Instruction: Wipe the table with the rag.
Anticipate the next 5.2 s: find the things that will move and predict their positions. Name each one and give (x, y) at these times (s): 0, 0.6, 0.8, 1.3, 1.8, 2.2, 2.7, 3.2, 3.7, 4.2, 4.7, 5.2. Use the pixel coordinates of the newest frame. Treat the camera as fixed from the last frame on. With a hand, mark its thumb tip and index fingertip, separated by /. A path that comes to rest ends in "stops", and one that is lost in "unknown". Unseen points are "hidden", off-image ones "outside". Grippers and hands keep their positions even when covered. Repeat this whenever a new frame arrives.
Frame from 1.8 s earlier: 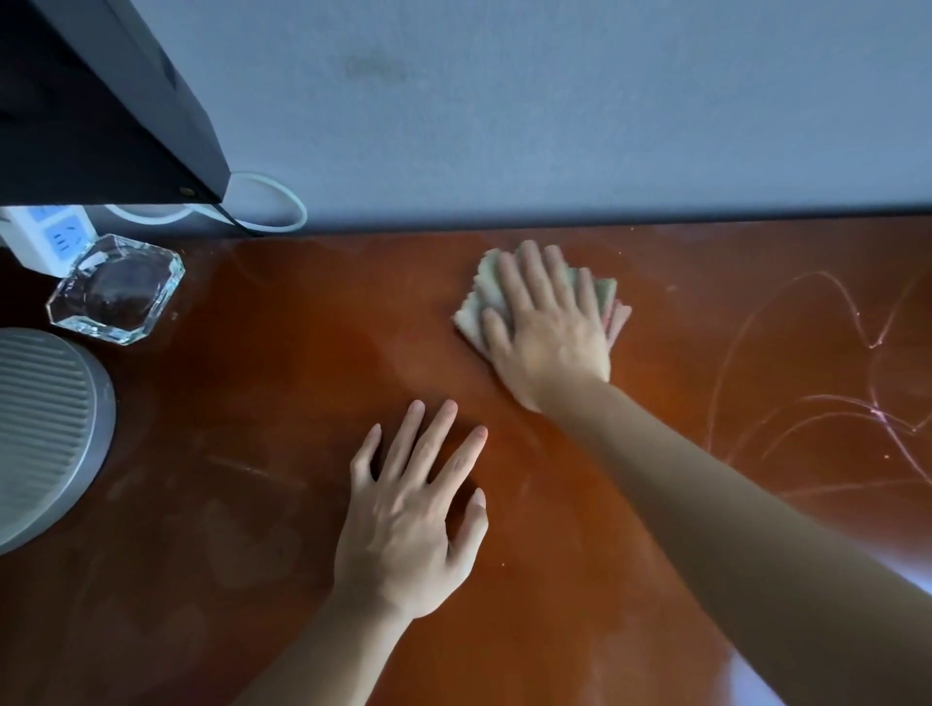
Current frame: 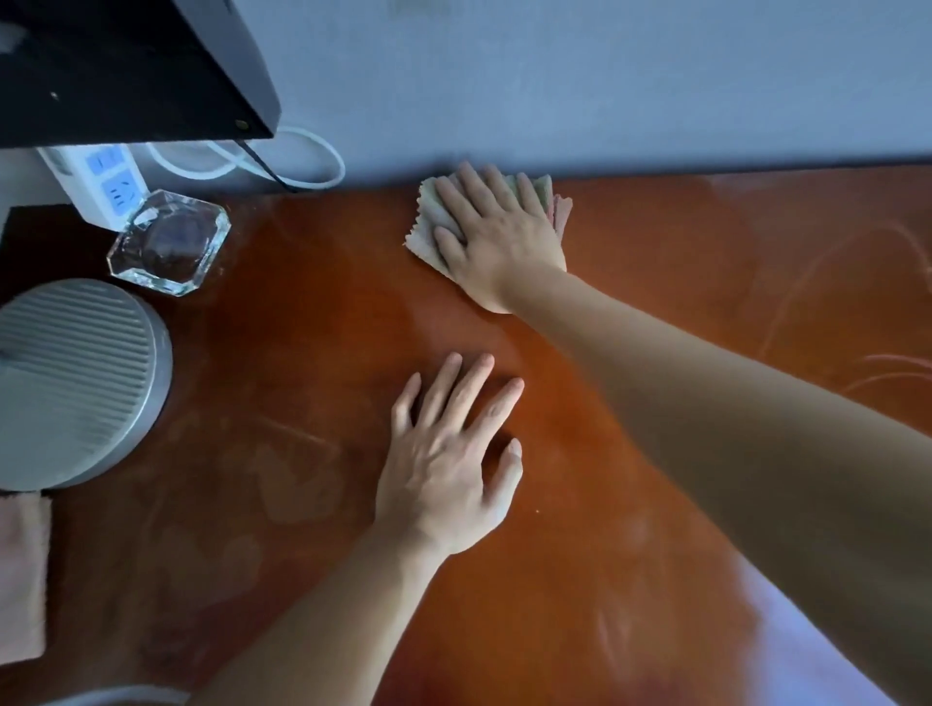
folded pale green and pink rag: (485, 229) (721, 294) (739, 253) (723, 383) (749, 286) (808, 220) (789, 274) (726, 410) (711, 385) (768, 318) (767, 404) (727, 558)
left hand: (511, 439)/(511, 379) (611, 418)/(602, 357) (612, 419)/(601, 359) (616, 416)/(601, 358) (615, 416)/(602, 358) (619, 415)/(599, 356) (618, 416)/(599, 356) (619, 416)/(600, 355) (613, 417)/(599, 356) (613, 413)/(602, 354) (612, 414)/(601, 353) (620, 412)/(600, 353)
right hand: (442, 225)/(446, 179) (669, 283)/(676, 230) (689, 244)/(693, 193) (669, 386)/(666, 324) (704, 279)/(710, 225) (759, 204)/(772, 159) (735, 265)/(747, 212) (666, 418)/(674, 352) (663, 379)/(676, 319) (714, 308)/(731, 256) (712, 392)/(721, 333) (664, 555)/(679, 480)

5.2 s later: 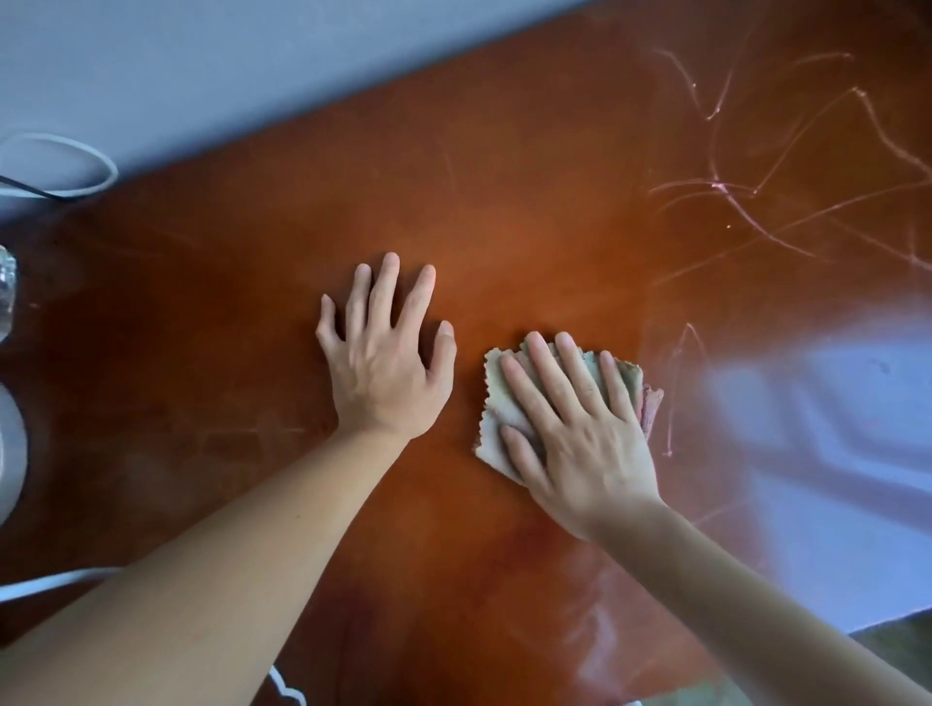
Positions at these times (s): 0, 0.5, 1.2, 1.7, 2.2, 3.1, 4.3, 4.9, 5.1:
folded pale green and pink rag: (564, 410) (575, 310) (594, 351) (661, 324) (617, 454) (695, 467) (674, 583) (707, 587) (740, 571)
left hand: (442, 317)/(420, 267) (440, 320)/(423, 266) (442, 321)/(422, 266) (445, 336)/(432, 280) (445, 346)/(442, 287) (553, 417)/(554, 346) (559, 416)/(553, 347) stops
right hand: (512, 427)/(514, 359) (524, 317)/(542, 255) (542, 357)/(562, 292) (608, 324)/(624, 261) (565, 452)/(573, 382) (644, 450)/(678, 390) (619, 563)/(658, 504) (649, 568)/(687, 509) (687, 542)/(738, 491)

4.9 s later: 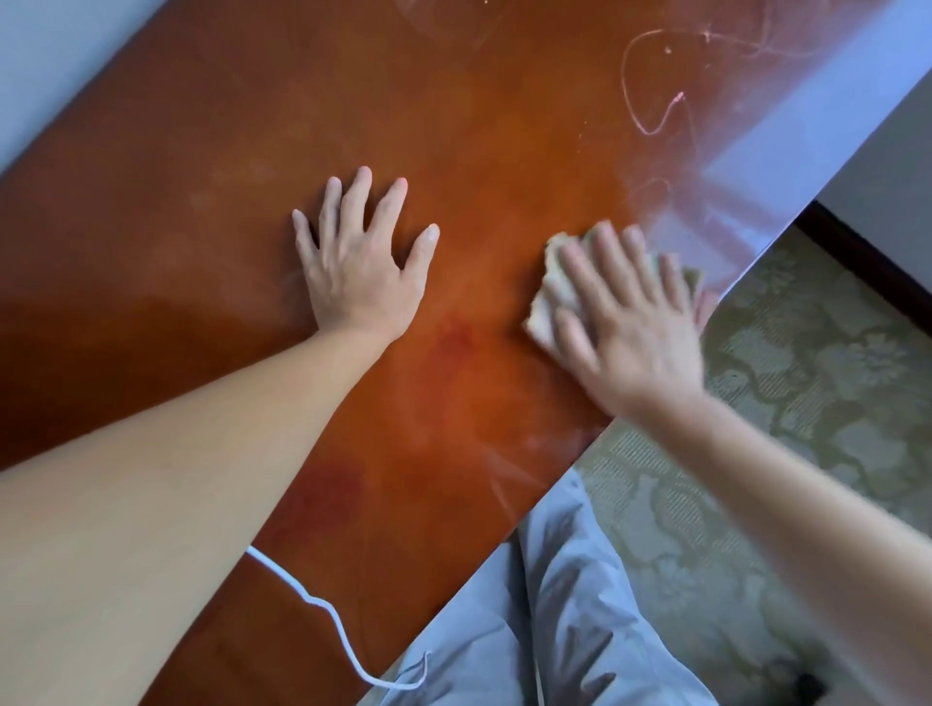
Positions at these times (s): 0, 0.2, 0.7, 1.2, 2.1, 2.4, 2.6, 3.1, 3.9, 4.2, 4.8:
folded pale green and pink rag: (616, 298) (636, 273) (619, 283) (611, 315) (714, 195) (582, 308) (673, 222) (607, 267) (668, 124) (612, 214) (607, 172)
left hand: (427, 223)/(393, 179) (424, 223)/(391, 180) (421, 228)/(391, 184) (559, 162)/(544, 104) (556, 167)/(534, 109) (552, 165)/(534, 110) (551, 167)/(532, 113) (545, 169)/(532, 118) (542, 168)/(527, 117) (541, 169)/(529, 117) (539, 175)/(530, 120)
right hand: (564, 311)/(572, 249) (582, 273)/(604, 212) (565, 293)/(580, 231) (561, 318)/(569, 254) (668, 190)/(690, 131) (533, 315)/(547, 254) (622, 237)/(624, 178) (562, 286)/(551, 226) (625, 149)/(617, 91) (571, 248)/(566, 180) (564, 206)/(552, 149)

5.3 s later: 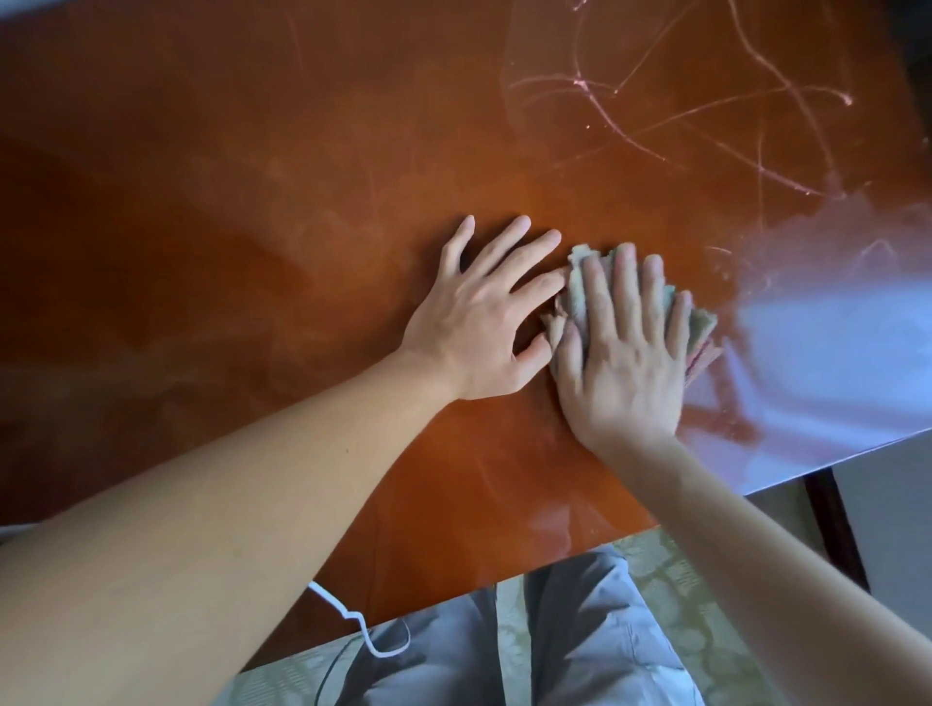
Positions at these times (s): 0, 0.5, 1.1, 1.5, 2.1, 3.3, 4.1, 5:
folded pale green and pink rag: (629, 319) (617, 273) (574, 232) (624, 202) (622, 172) (548, 247) (691, 253) (729, 433)
left hand: (548, 323)/(558, 269) (438, 232)/(437, 167) (434, 233)/(434, 168) (438, 235)/(434, 167) (433, 230)/(434, 169) (428, 223)/(432, 166) (528, 286)/(537, 221) (536, 285)/(535, 221)
right hand: (578, 318)/(608, 258) (568, 272)/(600, 210) (526, 229)/(549, 167) (576, 201)/(594, 142) (573, 173)/(589, 111) (490, 255)/(500, 191) (640, 248)/(652, 187) (683, 415)/(720, 364)

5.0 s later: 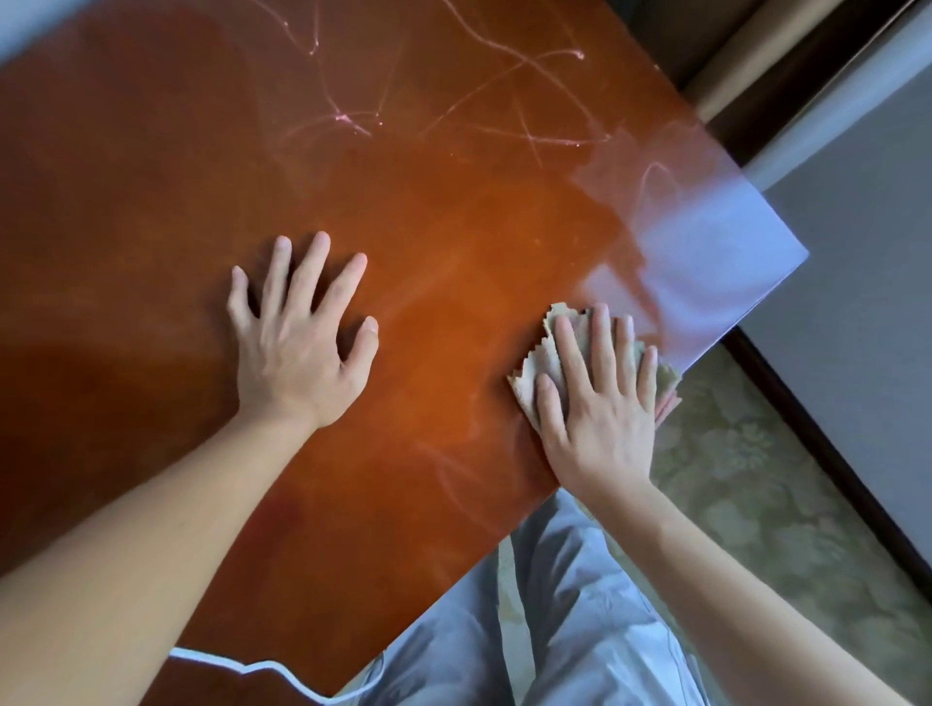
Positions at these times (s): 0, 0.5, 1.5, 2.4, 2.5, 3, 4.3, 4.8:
folded pale green and pink rag: (593, 376) (489, 394) (446, 151) (293, 96) (288, 87) (260, 119) (264, 73) (270, 214)
left hand: (370, 313)/(352, 254) (370, 316)/(352, 253) (365, 307)/(341, 252) (362, 311)/(340, 250) (362, 310)/(341, 249) (365, 310)/(342, 250) (353, 304)/(314, 236) (235, 267)/(187, 262)
right hand: (550, 375)/(566, 317) (442, 402)/(451, 339) (400, 167)/(390, 109) (257, 139)/(209, 95) (247, 120)/(206, 74) (217, 149)/(171, 114) (213, 101)/(180, 61) (238, 258)/(196, 229)

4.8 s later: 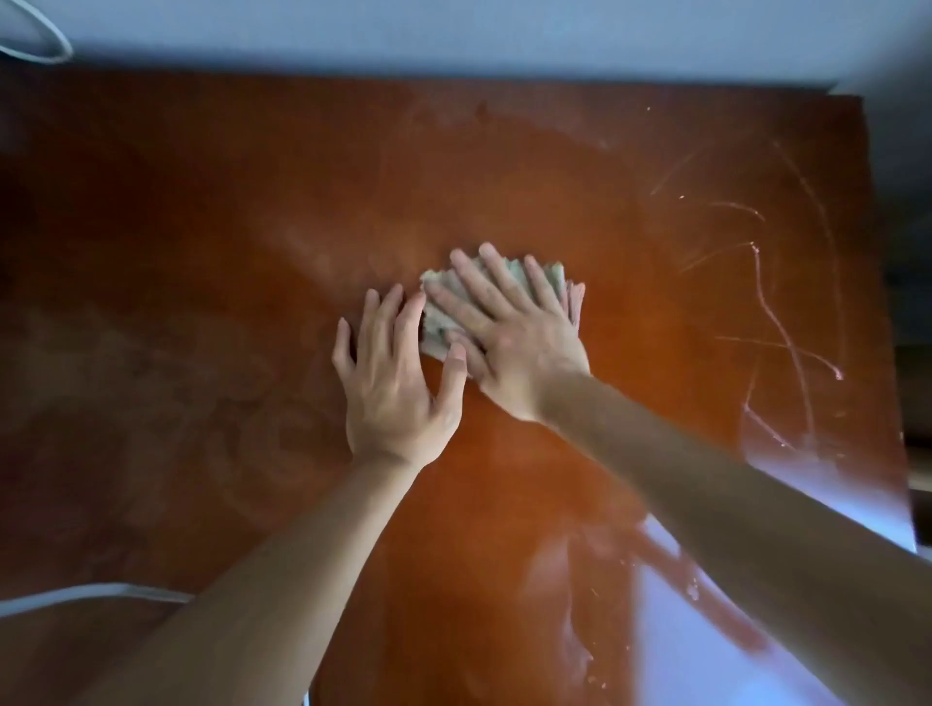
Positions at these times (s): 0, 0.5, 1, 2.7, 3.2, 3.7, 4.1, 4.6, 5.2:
folded pale green and pink rag: (501, 311) (516, 352) (618, 269) (512, 131) (430, 114) (494, 110) (541, 134) (586, 153) (698, 161)
left hand: (448, 338)/(413, 297) (461, 350)/(431, 301) (497, 277)/(479, 218) (503, 271)/(480, 222) (503, 272)/(479, 225) (505, 273)/(482, 216) (507, 272)/(485, 223) (509, 268)/(483, 219) (664, 254)/(631, 206)
right hand: (454, 329)/(438, 278) (469, 377)/(453, 325) (569, 272)/(570, 222) (466, 126)/(471, 80) (380, 112)/(383, 70) (450, 118)/(438, 80) (494, 135)/(491, 92) (536, 147)/(543, 105) (658, 155)/(651, 109)

